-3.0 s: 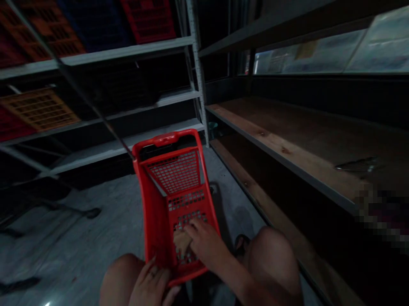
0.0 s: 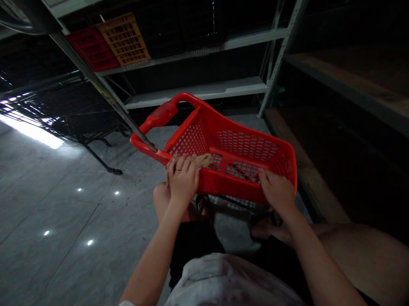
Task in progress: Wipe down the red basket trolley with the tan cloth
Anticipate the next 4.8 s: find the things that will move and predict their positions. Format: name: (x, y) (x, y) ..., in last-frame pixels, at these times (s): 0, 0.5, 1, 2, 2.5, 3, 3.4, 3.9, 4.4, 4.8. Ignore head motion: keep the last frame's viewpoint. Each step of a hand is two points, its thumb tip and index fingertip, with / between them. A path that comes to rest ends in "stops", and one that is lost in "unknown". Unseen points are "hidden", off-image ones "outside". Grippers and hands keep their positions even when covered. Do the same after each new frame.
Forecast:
red basket trolley: (220, 155) (219, 153) (219, 155) (222, 153) (217, 153) (216, 150) (217, 149) (216, 148) (213, 143) (215, 142)
tan cloth: (195, 162) (232, 178) (207, 176) (181, 158) (239, 191) (240, 184) (223, 191) (241, 189) (258, 188) (273, 161)
left hand: (199, 167)/(200, 159) (247, 182)/(248, 179) (208, 174)/(210, 161) (176, 165)/(183, 154) (239, 181)/(246, 173) (213, 179)/(212, 168) (216, 173)/(212, 170) (215, 167)/(210, 165) (211, 160)/(207, 159) (224, 155)/(219, 155)
right hand: (260, 170)/(256, 177) (264, 167)/(256, 176) (258, 172)/(254, 179) (261, 170)/(255, 174) (257, 173)/(250, 170) (245, 187)/(239, 174) (222, 179)/(218, 171) (267, 190)/(259, 179) (261, 179)/(256, 171) (249, 157)/(245, 158)

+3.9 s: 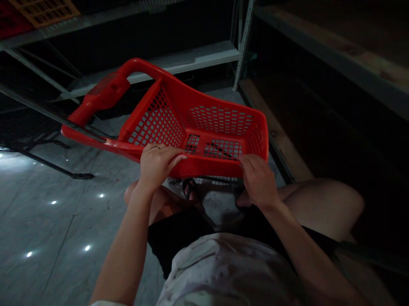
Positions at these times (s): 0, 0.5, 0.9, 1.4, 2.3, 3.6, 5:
red basket trolley: (185, 132) (182, 127) (184, 124) (179, 124) (193, 111) (187, 100) (192, 104)
tan cloth: (219, 173) (237, 168) (249, 136) (233, 146) (190, 135) (202, 107) (248, 105)
left hand: (187, 155)/(183, 153) (182, 147)/(179, 146) (197, 138)/(192, 139) (97, 136)/(72, 117) (167, 137)/(163, 127) (177, 115)/(164, 86) (171, 134)/(159, 102)
right hand: (245, 169)/(237, 158) (239, 158)/(234, 150) (225, 136)/(221, 138) (243, 131)/(242, 134) (192, 116)/(185, 115) (208, 123)/(196, 106) (266, 101)/(253, 88)

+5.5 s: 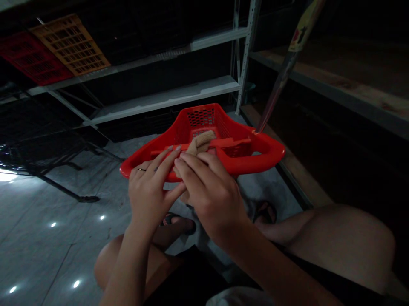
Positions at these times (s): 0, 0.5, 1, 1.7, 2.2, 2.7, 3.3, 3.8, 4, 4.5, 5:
red basket trolley: (201, 140) (205, 146) (205, 141) (205, 142) (204, 143) (210, 149) (198, 146) (192, 142) (194, 145) (212, 146) (218, 148)
tan cloth: (198, 146) (239, 159) (216, 159) (230, 150) (206, 153) (158, 168) (206, 160) (211, 153) (210, 156) (207, 170) (157, 165)
left hand: (188, 178)/(180, 151) (211, 181)/(191, 151) (225, 190)/(207, 150) (242, 166)/(252, 145) (232, 162)/(239, 144) (165, 182)/(179, 157) (209, 175)/(215, 166) (217, 172)/(226, 162) (204, 179)/(213, 175) (224, 184)/(231, 173) (152, 178)/(167, 167)
right hand: (182, 177)/(170, 162) (244, 162)/(227, 155) (215, 169)/(216, 159) (257, 153)/(262, 168) (263, 153)/(265, 169) (274, 151)/(266, 160) (243, 149)/(244, 164) (227, 151)/(228, 162) (240, 153)/(245, 166) (282, 148)/(271, 148) (222, 157)/(219, 151)

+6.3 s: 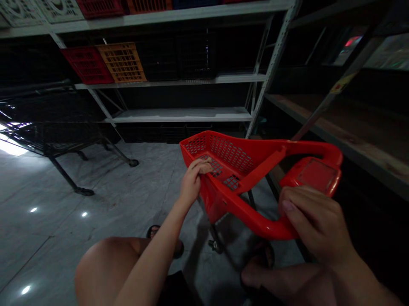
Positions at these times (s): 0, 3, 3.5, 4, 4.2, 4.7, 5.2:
red basket trolley: (246, 174) hidden hidden (251, 184) (251, 181) (260, 185) (256, 184)
tan cloth: (204, 163) (206, 187) (197, 166) (220, 168) (216, 165) (230, 181) (208, 178)
left hand: (200, 174)/(211, 170) (212, 198)/(213, 192) (203, 172)/(204, 166) (218, 180)/(229, 176) (214, 167)/(221, 168) (229, 197)/(239, 183) (200, 171)/(206, 165)

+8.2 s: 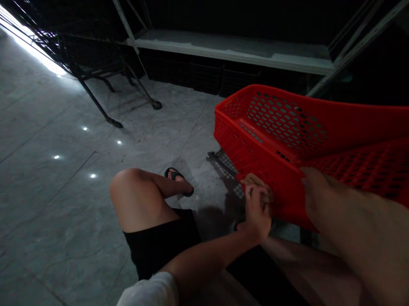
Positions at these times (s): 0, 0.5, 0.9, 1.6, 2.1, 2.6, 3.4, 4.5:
red basket trolley: (310, 157) (310, 158) (310, 156) (306, 156) (322, 167) (331, 166) (305, 149) (315, 137)
tan cloth: (257, 184) (216, 136) (246, 183) (248, 191) (252, 164) (236, 145) (221, 154) (236, 173)
left hand: (267, 203)/(268, 195) (222, 138)/(220, 135) (252, 191)/(251, 187) (251, 198)/(251, 194) (256, 170)/(256, 164) (230, 148)/(236, 140) (215, 150)/(215, 150) (233, 180)/(233, 178)
right hand: (326, 196)/(310, 192) (272, 203)/(299, 194) (325, 194)/(315, 195) (321, 187)/(312, 192) (313, 189)/(303, 190) (289, 190)/(288, 191) (352, 156)/(352, 167) (236, 179)/(234, 172)

